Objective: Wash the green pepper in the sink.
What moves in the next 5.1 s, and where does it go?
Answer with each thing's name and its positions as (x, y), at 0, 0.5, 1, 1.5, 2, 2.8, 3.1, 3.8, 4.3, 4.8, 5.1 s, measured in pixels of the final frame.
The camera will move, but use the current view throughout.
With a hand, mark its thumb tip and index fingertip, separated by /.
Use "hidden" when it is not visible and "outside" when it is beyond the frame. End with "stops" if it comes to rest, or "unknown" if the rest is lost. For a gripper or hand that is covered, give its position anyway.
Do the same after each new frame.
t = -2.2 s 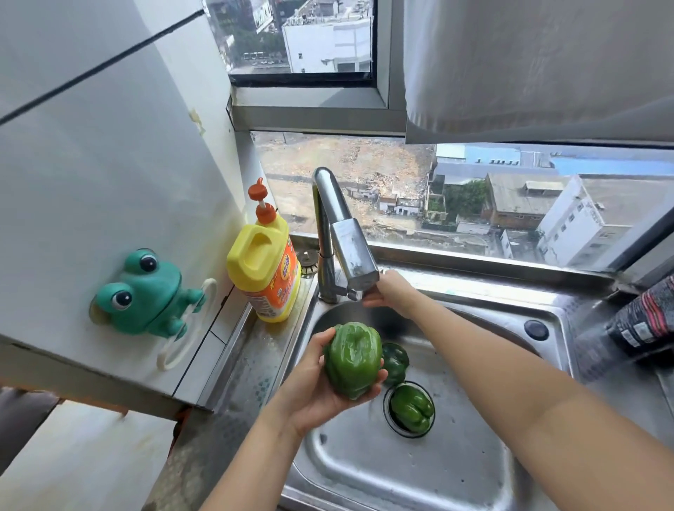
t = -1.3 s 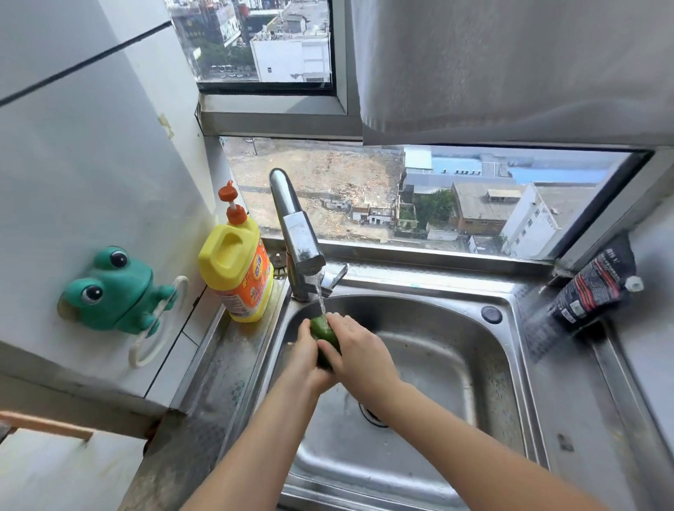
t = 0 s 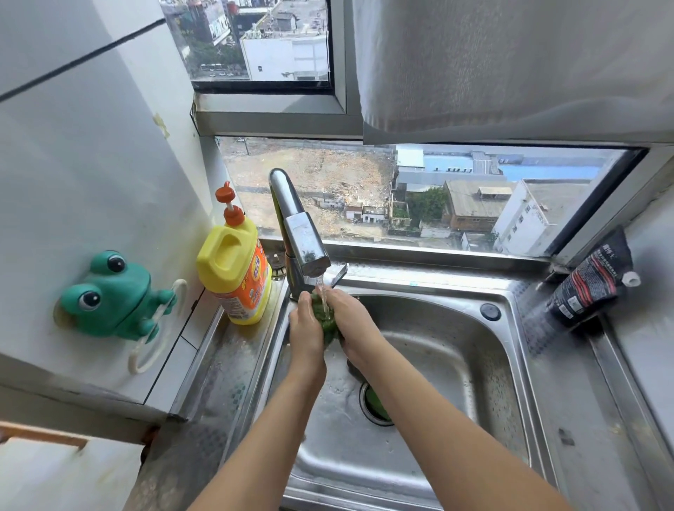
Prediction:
green bell pepper: (324, 318) (316, 323) (328, 327) (313, 322) (335, 309) (343, 308) (338, 309) (343, 308) (323, 322) (330, 338) (325, 341)
left hand: (309, 290)/(324, 294) (306, 295)/(320, 302) (318, 305)/(323, 309) (306, 298)/(329, 303) (312, 281)/(336, 287) (342, 301)/(340, 271) (326, 287)/(335, 281) (323, 284)/(324, 282) (311, 288)/(337, 304) (349, 339)/(337, 324) (341, 367)/(329, 322)
right hand: (317, 290)/(307, 296) (319, 322)/(316, 293) (327, 293)/(328, 319) (306, 324)/(304, 299) (327, 286)/(321, 286) (358, 286)/(339, 289) (350, 285)/(331, 287) (334, 281)/(327, 293) (331, 354)/(323, 298) (330, 283)/(340, 271) (329, 279)/(330, 279)

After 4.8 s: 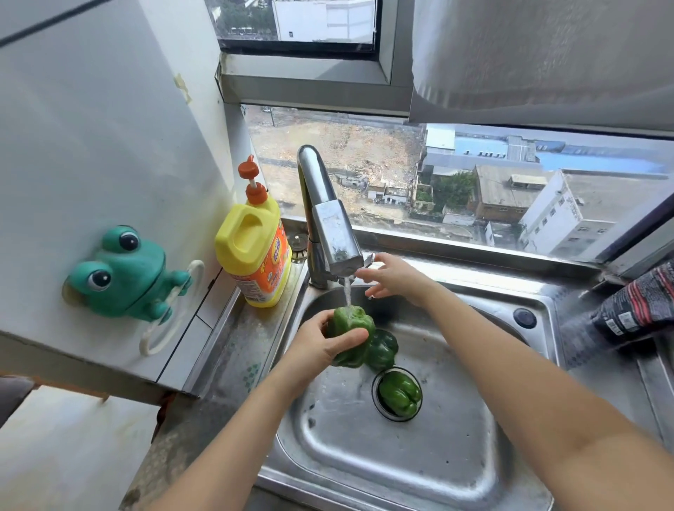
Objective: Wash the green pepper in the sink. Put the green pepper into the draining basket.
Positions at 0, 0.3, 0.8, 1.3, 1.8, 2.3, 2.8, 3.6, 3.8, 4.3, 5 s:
green bell pepper: (350, 335) (343, 336) (326, 343) (320, 334) (361, 353) (465, 381) (501, 499) hidden hidden hidden hidden
chrome faucet lever: (366, 261) (368, 260) (350, 264) (340, 273) (349, 267) stops
left hand: (370, 340)/(357, 319) (359, 367)/(350, 317) (347, 374)/(332, 322) (343, 363)/(325, 313) (390, 377)/(363, 329) (434, 384)/(416, 321) (406, 447)/(407, 347) outside outside outside outside
right hand: (353, 275)/(364, 261) (351, 268)/(352, 268) (351, 266)/(350, 264) (344, 260)/(353, 249) (368, 303)/(372, 302) (434, 370)/(438, 357) (476, 480)/(492, 420) unknown

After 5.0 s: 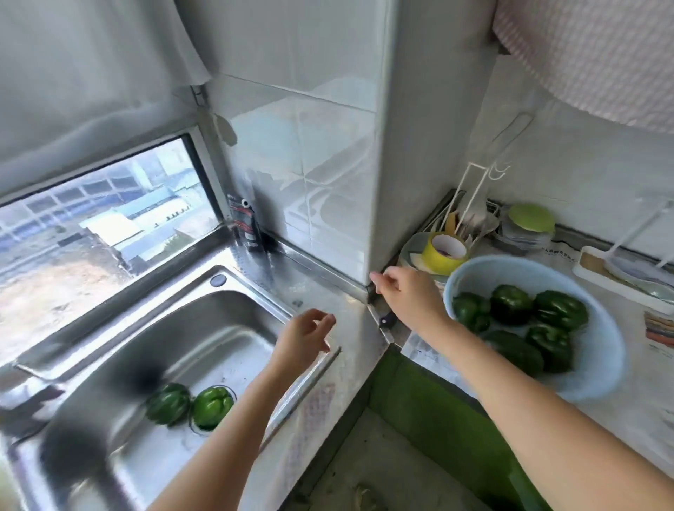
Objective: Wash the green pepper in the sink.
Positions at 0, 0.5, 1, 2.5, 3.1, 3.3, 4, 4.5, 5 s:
green bell pepper: (213, 407) (213, 407) (206, 413) (68, 447) (89, 430) (92, 445) (65, 410) (61, 413) (44, 416)
chrome faucet lever: (37, 400) (37, 400) (37, 400) outside outside stops
left hand: (324, 319)/(327, 328) (159, 485)/(145, 488) outside (32, 433)/(52, 430) (27, 422)/(79, 417) (51, 414)/(86, 404) (30, 386)/(67, 385) (20, 380)/(37, 395) outside/(20, 393)
right hand: (365, 278)/(379, 294) (226, 389)/(225, 381) (201, 423)/(202, 386) (20, 373)/(31, 367) (40, 398)/(53, 410) (36, 426)/(32, 431) (22, 409)/(18, 390) (26, 381)/(28, 405) (18, 405)/(4, 401)

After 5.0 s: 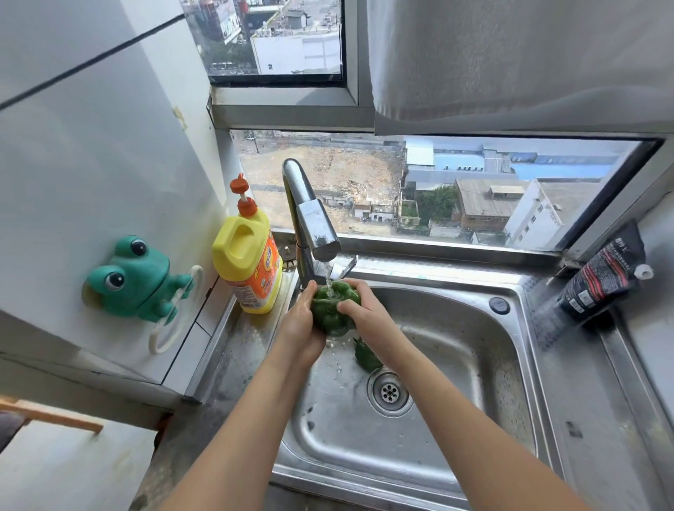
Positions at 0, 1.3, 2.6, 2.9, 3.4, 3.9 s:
green bell pepper: (335, 308) (331, 306) (330, 302) (321, 292) (335, 298) (327, 299)
left hand: (316, 284)/(340, 287) (310, 281)/(336, 290) (303, 282)/(331, 299) (326, 264)/(350, 278) (320, 270)/(346, 282) (324, 273)/(344, 286)
right hand: (336, 300)/(332, 286) (324, 304)/(320, 273) (342, 264)/(327, 279) (337, 265)/(326, 265) (333, 260)/(324, 270) (315, 288)/(327, 275)

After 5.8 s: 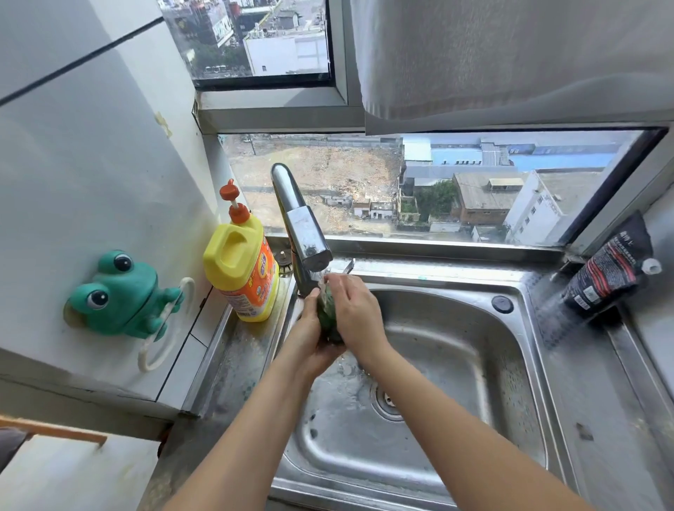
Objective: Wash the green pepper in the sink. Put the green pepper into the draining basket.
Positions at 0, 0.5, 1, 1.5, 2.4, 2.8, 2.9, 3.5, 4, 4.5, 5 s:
green bell pepper: (329, 313) (332, 321) (316, 337) (301, 353) (418, 396) (476, 420) (482, 431) outside hidden hidden hidden
chrome faucet lever: (349, 267) (350, 265) (342, 259) (321, 280) (332, 278) stops
left hand: (326, 287)/(347, 291) (349, 351)/(333, 306) (330, 371)/(324, 318) (311, 386)/(308, 328) (399, 416)/(415, 357) (385, 371)/(419, 337) (376, 378)/(418, 350) outside outside outside outside
right hand: (333, 279)/(320, 284) (332, 279)/(345, 257) (338, 267)/(337, 266) (333, 269)/(340, 256) (407, 394)/(401, 362) (451, 419)/(484, 378) (458, 433)/(494, 389) outside unknown

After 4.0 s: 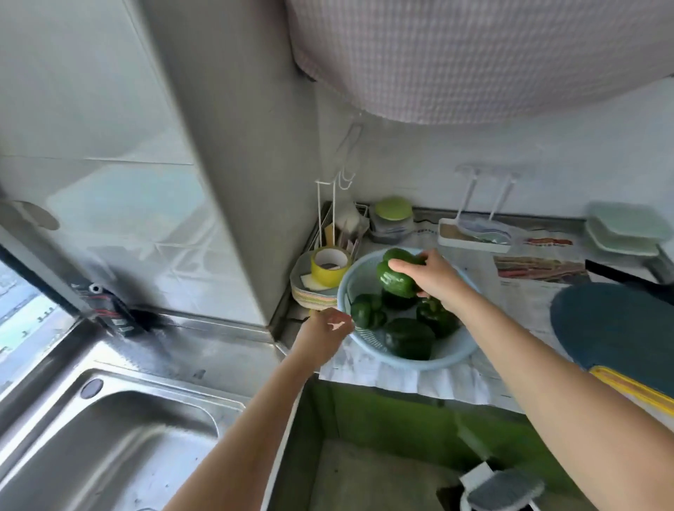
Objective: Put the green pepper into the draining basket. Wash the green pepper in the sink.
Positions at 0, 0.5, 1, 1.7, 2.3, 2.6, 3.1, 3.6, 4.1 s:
green bell pepper: (400, 273) (403, 288) (408, 285) hidden hidden hidden hidden hidden hidden
left hand: (353, 322)/(350, 318) (354, 315)/(357, 306) (272, 318)/(278, 322) outside outside outside outside outside outside
right hand: (387, 264)/(409, 260) (401, 299)/(401, 275) (277, 274)/(297, 288) outside outside outside outside outside outside

